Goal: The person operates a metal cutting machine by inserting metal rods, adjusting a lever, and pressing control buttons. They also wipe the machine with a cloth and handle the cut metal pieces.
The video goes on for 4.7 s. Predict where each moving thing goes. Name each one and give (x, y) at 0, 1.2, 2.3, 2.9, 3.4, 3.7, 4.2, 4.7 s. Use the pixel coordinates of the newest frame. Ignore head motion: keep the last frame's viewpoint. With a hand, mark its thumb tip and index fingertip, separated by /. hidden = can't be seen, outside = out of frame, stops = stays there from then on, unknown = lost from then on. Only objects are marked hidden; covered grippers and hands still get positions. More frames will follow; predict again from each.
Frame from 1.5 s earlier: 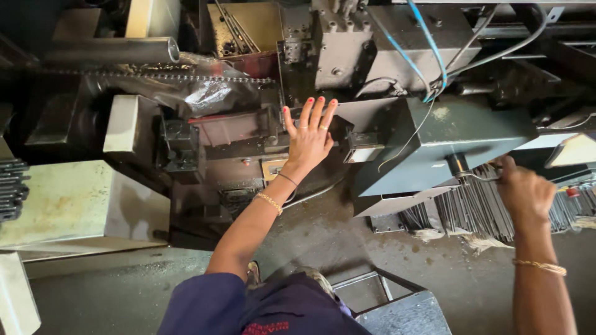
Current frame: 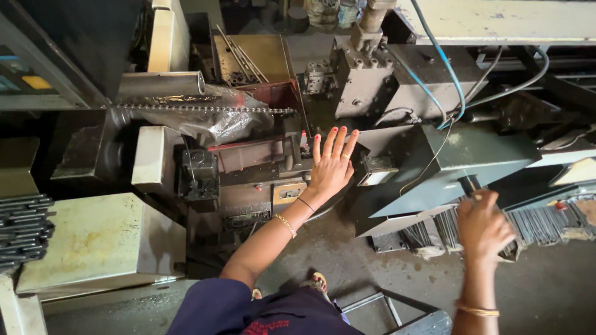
metal crank handle: (477, 197) (482, 194) (464, 207) (464, 207) (484, 201) (494, 201) (477, 195) (462, 206)
left hand: (349, 163)/(354, 131) (341, 143)/(349, 120) (269, 81)/(265, 77) (278, 83)/(278, 83) (280, 86)/(276, 83) (286, 84)/(283, 80) (290, 87)/(285, 84) (292, 89)/(295, 80)
right hand: (472, 200)/(482, 205) (494, 198)/(496, 210) (450, 204)/(465, 215) (447, 205)/(462, 212) (491, 199)/(492, 196) (514, 198)/(509, 197) (484, 195)/(483, 209) (446, 203)/(460, 213)

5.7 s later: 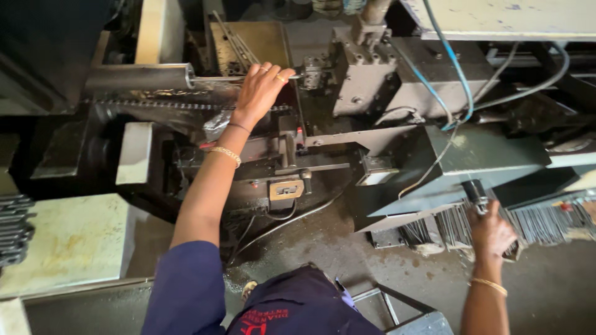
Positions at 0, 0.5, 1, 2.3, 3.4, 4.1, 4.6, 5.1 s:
metal crank handle: (481, 207) (500, 203) (487, 202) (464, 209) (468, 211) stops
left hand: (285, 80)/(289, 73) (279, 82)/(295, 71) (280, 83)/(299, 70) (287, 82)/(302, 71) (300, 81)/(287, 78) (304, 83)/(291, 80) (305, 82)/(293, 79) (306, 83)/(296, 80)
right hand: (469, 208)/(491, 204) (522, 201)/(521, 204) (500, 204)/(497, 215) (452, 210)/(482, 204) stops

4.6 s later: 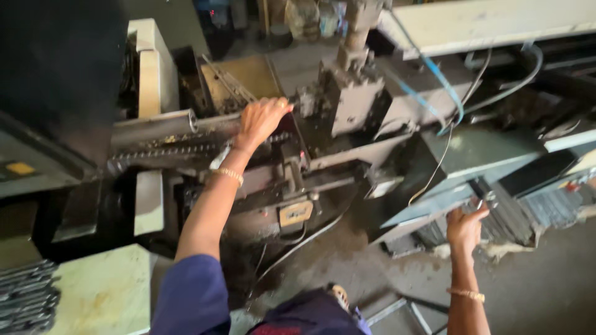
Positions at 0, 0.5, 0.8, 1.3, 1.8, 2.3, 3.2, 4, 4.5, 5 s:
metal crank handle: (475, 205) (475, 204) (474, 204) (475, 205) (477, 204) (477, 204) (487, 208) (484, 209) (494, 209) (497, 210)
long thin steel rod: (242, 114) (243, 114) (244, 115) (246, 114) (248, 113) (249, 114) (250, 116) (255, 119) (255, 119) (261, 117)
left hand: (291, 109)/(279, 108) (292, 109)/(282, 108) (292, 110)/(283, 108) (293, 109)/(285, 107) (295, 107)/(286, 106) (296, 108)/(287, 107) (298, 108)/(292, 107) (301, 110)/(296, 108) (306, 110)/(301, 108) (310, 110)/(307, 105)
right hand: (456, 207)/(481, 200) (458, 211)/(480, 200) (458, 211)/(481, 203) (460, 209)/(480, 202) (461, 209)/(481, 201) (462, 210)/(481, 203) (472, 215)/(490, 206) (470, 212)/(493, 205) (477, 211)/(495, 205) (482, 214)/(496, 206)

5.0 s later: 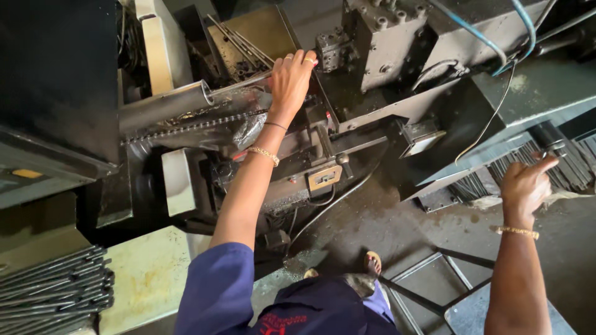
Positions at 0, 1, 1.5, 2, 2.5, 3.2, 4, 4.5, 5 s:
left hand: (315, 63)/(312, 58) (291, 124)/(295, 114) (180, 269)/(173, 256) outside outside outside outside outside outside

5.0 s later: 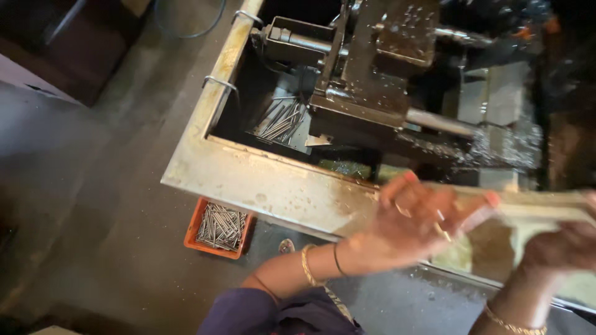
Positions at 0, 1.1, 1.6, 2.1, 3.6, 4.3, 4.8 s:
yellowed plastic-wrapped machine cover: (503, 205) outside hidden hidden hidden hidden hidden
left hand: (452, 215)/(484, 199) outside outside outside outside outside outside
right hand: (549, 193)/(566, 182) outside outside outside outside outside outside

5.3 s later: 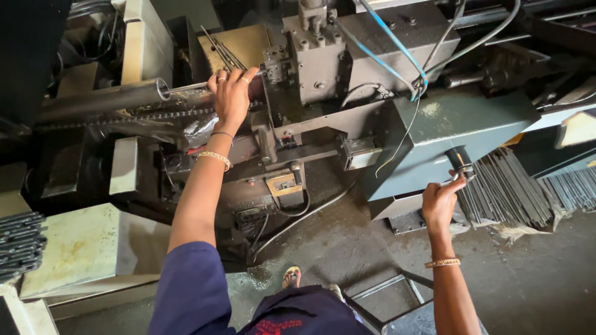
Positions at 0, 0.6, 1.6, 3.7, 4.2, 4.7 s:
metal crank handle: (452, 179) (460, 168) hidden hidden hidden hidden
left hand: (243, 82)/(255, 70) (239, 130)/(252, 114) outside outside outside outside
right hand: (438, 183)/(456, 170) (437, 168)/(473, 163) outside unknown

